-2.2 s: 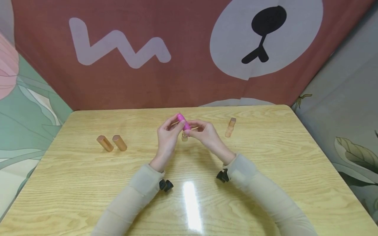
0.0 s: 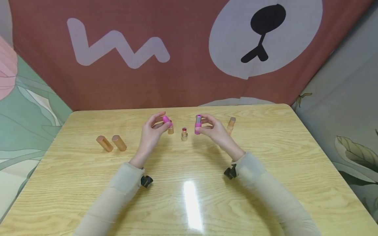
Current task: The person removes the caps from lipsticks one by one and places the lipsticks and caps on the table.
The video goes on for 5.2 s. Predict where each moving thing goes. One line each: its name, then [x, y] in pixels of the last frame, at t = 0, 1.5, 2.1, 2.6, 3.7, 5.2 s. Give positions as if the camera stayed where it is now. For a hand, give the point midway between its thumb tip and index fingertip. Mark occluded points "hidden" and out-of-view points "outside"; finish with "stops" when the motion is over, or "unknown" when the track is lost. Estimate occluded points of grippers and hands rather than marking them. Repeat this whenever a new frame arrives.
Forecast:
pink lipstick body: [198, 125] [204, 123] [205, 126] [206, 128] [208, 130] [209, 130]
pink lipstick cap: [167, 121] [160, 129] [159, 132] [159, 133] stops
left hand: [169, 118] [162, 129] [162, 131] [162, 133] [159, 130] [119, 129]
right hand: [198, 122] [205, 120] [206, 122] [206, 125] [209, 127] [210, 128]

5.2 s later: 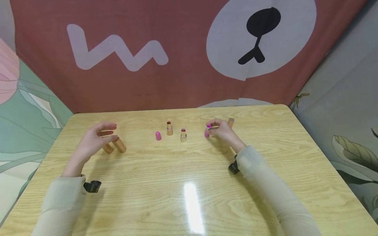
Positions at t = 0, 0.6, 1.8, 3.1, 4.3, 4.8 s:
gold lipstick body: [121, 147] [121, 147] [134, 145] [176, 142] [182, 137] [183, 137]
gold lipstick cap: [117, 142] [117, 142] [126, 138] [169, 134] [177, 126] [177, 124]
left hand: [119, 130] [119, 136] [128, 136] [169, 130] [178, 126] [178, 124]
right hand: [208, 129] [208, 129] [209, 118] [180, 138] [181, 133] [182, 132]

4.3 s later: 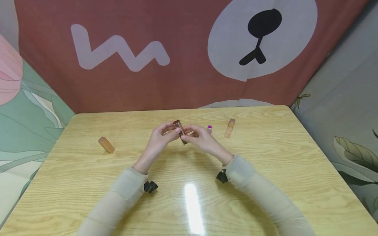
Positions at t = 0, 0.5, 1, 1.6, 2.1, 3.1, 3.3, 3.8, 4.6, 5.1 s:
gold lipstick body: [183, 137] [184, 137] [186, 137] [186, 137] [189, 134] [195, 131] [196, 129] [199, 128] [205, 127] [209, 125]
gold lipstick cap: [178, 126] [178, 124] [177, 123] [175, 122] [171, 123] [162, 125] [161, 126] [156, 127] [149, 130] [147, 132]
left hand: [180, 126] [180, 125] [179, 124] [175, 122] [171, 121] [164, 123] [163, 124] [158, 126] [152, 128] [149, 130]
right hand: [182, 134] [183, 132] [185, 134] [186, 137] [190, 136] [195, 129] [196, 126] [200, 126] [206, 121] [210, 119]

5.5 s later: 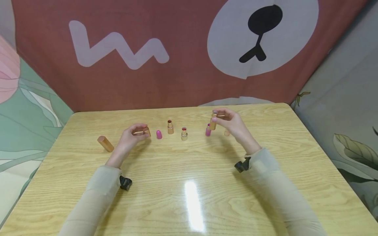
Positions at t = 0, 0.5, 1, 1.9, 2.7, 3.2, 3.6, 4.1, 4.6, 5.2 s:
gold lipstick body: [213, 121] [223, 118] [232, 117] [242, 119] [243, 122] [241, 125] stops
left hand: [149, 130] [150, 131] [150, 133] [151, 136] [151, 137] [150, 137] [151, 137] [147, 136] [143, 133] [132, 123]
right hand: [214, 115] [224, 111] [234, 109] [245, 112] [245, 117] [244, 119] stops

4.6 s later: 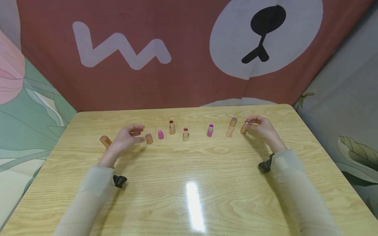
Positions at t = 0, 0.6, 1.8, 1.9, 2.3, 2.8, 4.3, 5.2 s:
gold lipstick body: [109, 145] [109, 145] [109, 145] [109, 145] [109, 145] [111, 146] [131, 138] [159, 141]
gold lipstick cap: [105, 140] [105, 140] [105, 140] [105, 140] [105, 140] [105, 140] [122, 131] [151, 132]
left hand: [145, 133] [133, 123] [105, 131] [105, 132] [106, 139] [108, 141] [125, 130] [153, 132]
right hand: [247, 123] [247, 123] [246, 123] [246, 123] [246, 123] [246, 124] [242, 110] [210, 123]

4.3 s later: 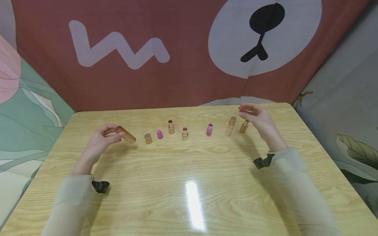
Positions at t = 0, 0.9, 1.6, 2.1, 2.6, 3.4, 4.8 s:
gold lipstick body: [129, 138] [158, 141] [176, 141] [182, 141] [184, 141] [185, 138] [188, 137]
gold lipstick cap: [120, 130] [150, 132] [168, 133] [175, 134] [177, 133] [179, 128] [181, 126]
left hand: [123, 130] [152, 131] [170, 134] [177, 134] [180, 133] [181, 128] [183, 123]
right hand: [241, 109] [210, 123] [194, 134] [187, 139] [185, 140] [185, 138] [187, 135]

